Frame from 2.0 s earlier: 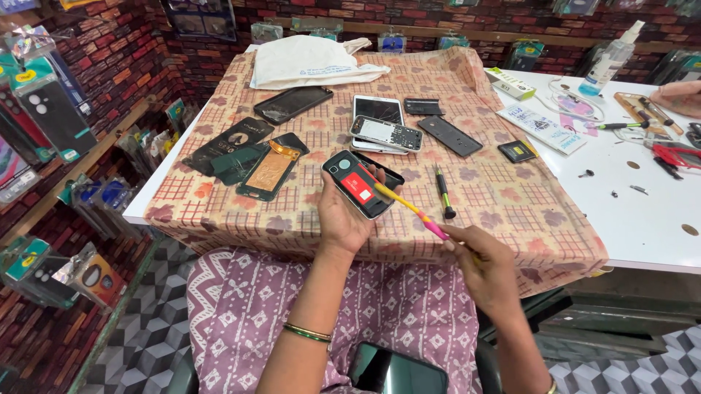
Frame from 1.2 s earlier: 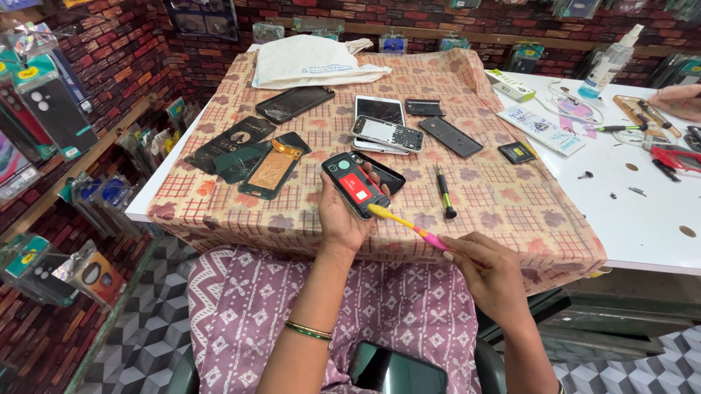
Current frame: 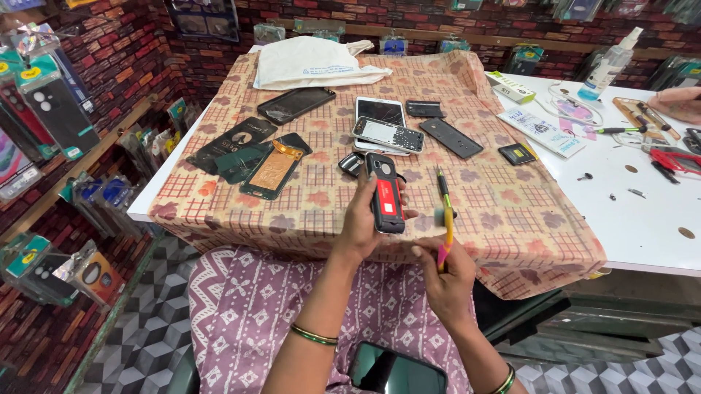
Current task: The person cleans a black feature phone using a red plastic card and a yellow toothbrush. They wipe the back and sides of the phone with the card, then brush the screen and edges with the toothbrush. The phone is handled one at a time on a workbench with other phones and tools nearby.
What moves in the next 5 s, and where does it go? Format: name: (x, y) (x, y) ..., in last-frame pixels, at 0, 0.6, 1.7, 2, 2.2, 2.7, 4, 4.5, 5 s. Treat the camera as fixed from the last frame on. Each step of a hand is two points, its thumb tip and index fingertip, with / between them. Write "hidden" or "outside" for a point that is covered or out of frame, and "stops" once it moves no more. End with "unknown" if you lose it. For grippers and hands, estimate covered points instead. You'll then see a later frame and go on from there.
black feature phone with red battery: (386, 194) (407, 202) (398, 202) (391, 200) (388, 197) (387, 195) (409, 206) (408, 202) (368, 180)
yellow and pink toothbrush: (447, 241) (462, 256) (482, 215) (457, 233) (453, 234) (444, 238) (461, 249) (462, 246) (490, 208)
left hand: (371, 176)/(386, 164) (392, 181)/(410, 181) (378, 179)/(406, 181) (369, 176)/(404, 175) (366, 177)/(394, 178) (367, 181)/(390, 180) (403, 198)/(401, 165) (397, 197)/(395, 168) (352, 169)/(369, 157)
right hand: (417, 248)/(421, 242) (412, 245)/(424, 232) (459, 229)/(443, 218) (456, 249)/(449, 232) (451, 252)/(445, 239) (458, 264)/(452, 240) (486, 281)/(469, 241) (482, 279)/(468, 243) (485, 239)/(491, 223)

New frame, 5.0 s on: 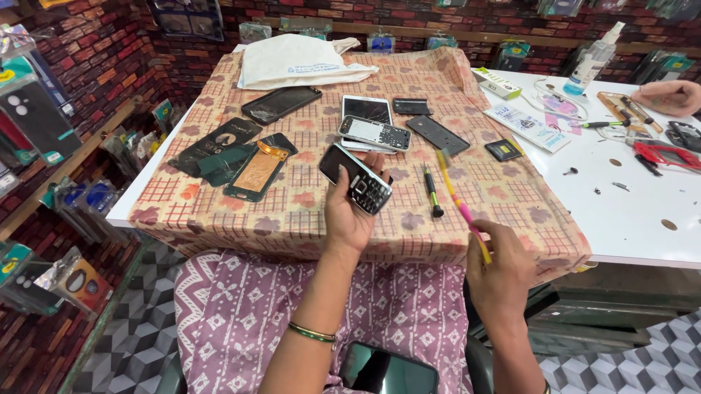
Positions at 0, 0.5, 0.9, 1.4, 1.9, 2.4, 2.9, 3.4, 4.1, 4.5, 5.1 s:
black feature phone with red battery: (356, 180) (341, 186) (337, 190) (340, 188) (339, 193) (343, 197) (345, 200) (345, 196) (363, 190) stops
yellow and pink toothbrush: (461, 207) (409, 184) (387, 189) (387, 189) (387, 189) (387, 189) (387, 189) (392, 192) (416, 186) (396, 194) (399, 188)
black phone back cover: (357, 171) (357, 171) (357, 171) (357, 171) (357, 173) (370, 155) (353, 180) (353, 173) (371, 171) (370, 170) (378, 176)
left hand: (339, 169)/(357, 157) (309, 176)/(338, 160) (304, 177)/(339, 162) (315, 174)/(337, 167) (304, 183)/(337, 164) (334, 175)/(340, 165) (334, 174)/(359, 159) (335, 165)/(361, 149) (355, 155)/(384, 152) (351, 158)/(379, 156) (358, 156)/(391, 157)
right hand: (473, 236)/(478, 220) (413, 204)/(411, 196) (426, 190)/(426, 186) (433, 194)/(436, 187) (387, 195)/(378, 185) (411, 187)/(410, 184) (403, 213)/(407, 202) (405, 220)/(418, 216) (434, 223)/(436, 220) (432, 234)/(423, 206) (433, 232)/(423, 203)

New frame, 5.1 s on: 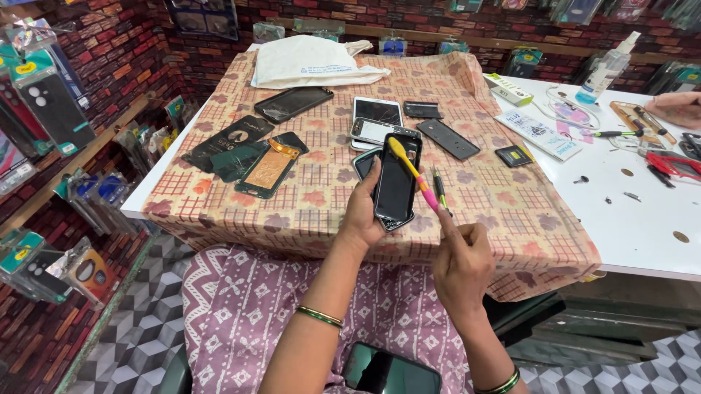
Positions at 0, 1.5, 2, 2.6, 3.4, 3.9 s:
black feature phone with red battery: (376, 188) (374, 189) (370, 189) (365, 186) stops
yellow and pink toothbrush: (425, 188) (428, 231) (415, 233) (407, 237) (434, 234) (425, 238)
black phone back cover: (398, 177) (393, 169) (389, 170) (384, 171) stops
left hand: (375, 157)/(407, 159) (370, 161)/(395, 155) (363, 161)/(394, 155) (356, 158)/(391, 153) (351, 160)/(383, 152) (351, 161)/(384, 152)
right hand: (447, 236)/(439, 207) (457, 279)/(453, 252) (443, 279)/(435, 246) (431, 281)/(425, 246) (460, 282)/(452, 245) (454, 278)/(446, 244)

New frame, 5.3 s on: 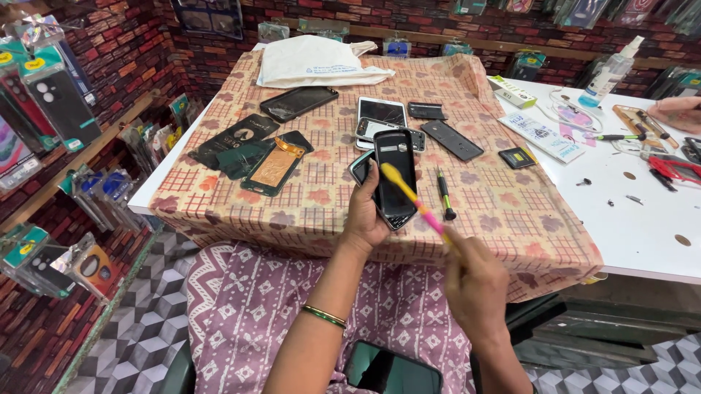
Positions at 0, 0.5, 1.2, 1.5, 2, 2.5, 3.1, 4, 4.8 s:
yellow and pink toothbrush: (425, 212) (441, 203) (439, 218) (432, 213) (435, 200) (424, 204) (451, 231) (424, 217) (436, 185)
left hand: (372, 161)/(403, 155) (377, 164)/(399, 157) (365, 161)/(399, 154) (371, 162)/(407, 159) (383, 161)/(411, 161) (381, 167)/(411, 165) (371, 161)/(402, 156) (392, 173)/(393, 167) (386, 168)/(406, 157)
right hand: (449, 250)/(448, 226) (447, 236)/(444, 222) (457, 243)/(452, 222) (443, 236)/(447, 217) (444, 230)/(447, 211) (441, 234)/(440, 210) (474, 257)/(465, 236) (415, 236)/(426, 221) (424, 212)/(422, 221)

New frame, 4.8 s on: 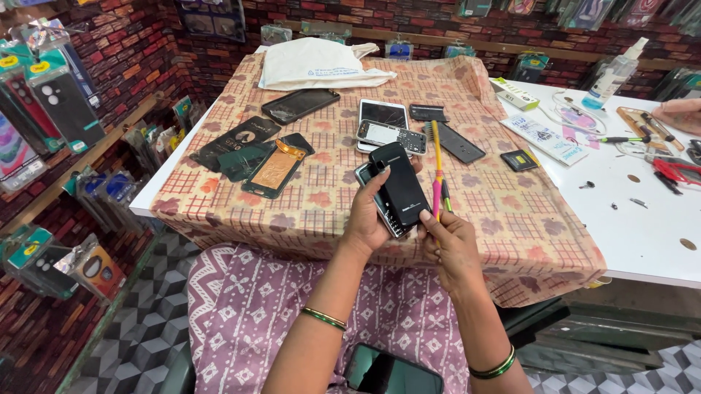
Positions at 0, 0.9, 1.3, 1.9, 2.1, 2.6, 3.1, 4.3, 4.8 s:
yellow and pink toothbrush: (437, 186) (430, 202) (423, 205) (420, 202) (428, 196) (434, 225) (441, 237) (440, 206) (422, 204)
black phone back cover: (401, 184) (391, 184) (394, 185) (397, 186) (396, 186) (381, 182) stops
left hand: (387, 169)/(406, 159) (367, 162)/(406, 166) (369, 164)/(408, 167) (376, 164)/(409, 169) (372, 164)/(408, 169) (349, 162)/(387, 162) (349, 162)/(388, 161) (358, 162)/(398, 159) (358, 162)/(397, 159)
right hand: (425, 213)/(422, 223) (435, 231)/(441, 213) (435, 231)/(439, 213) (439, 232)/(437, 204) (440, 232)/(437, 204) (461, 249)/(450, 222) (478, 255)/(464, 232) (455, 231)/(458, 218) (445, 235)/(438, 217)

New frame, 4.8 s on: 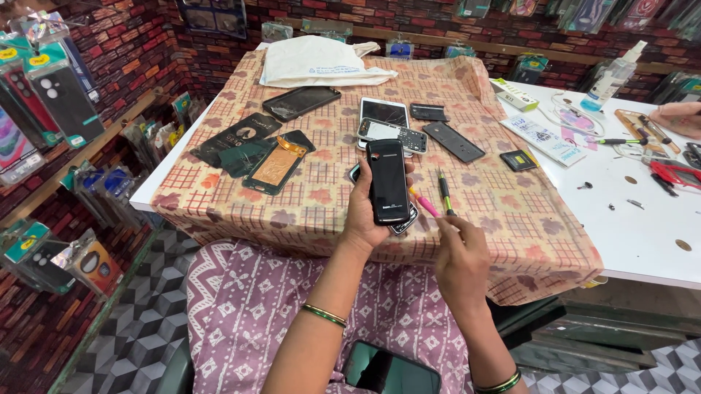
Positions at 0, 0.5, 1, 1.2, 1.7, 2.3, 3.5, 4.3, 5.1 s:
black feature phone with red battery: (376, 200) (375, 200) (378, 200) (384, 201) (388, 198) (398, 187) (386, 190) (388, 187) (402, 189)
black phone back cover: (388, 182) (388, 182) (390, 181) (398, 186) (403, 185) (466, 181) (396, 193) (390, 186) (404, 188)
left hand: (360, 160)/(400, 157) (359, 159)/(397, 156) (365, 159)/(401, 158) (380, 166)/(408, 160) (387, 172)/(412, 169) (362, 169)/(390, 167) (353, 162)/(391, 147) (356, 165)/(396, 157) (376, 164)/(389, 139)
right hand: (446, 234)/(440, 216) (441, 245)/(443, 216) (436, 239)/(444, 219) (404, 243)/(419, 213) (394, 229)/(418, 204) (453, 230)/(469, 204) (399, 237)/(411, 213) (395, 228)/(407, 205) (426, 223)/(429, 203)

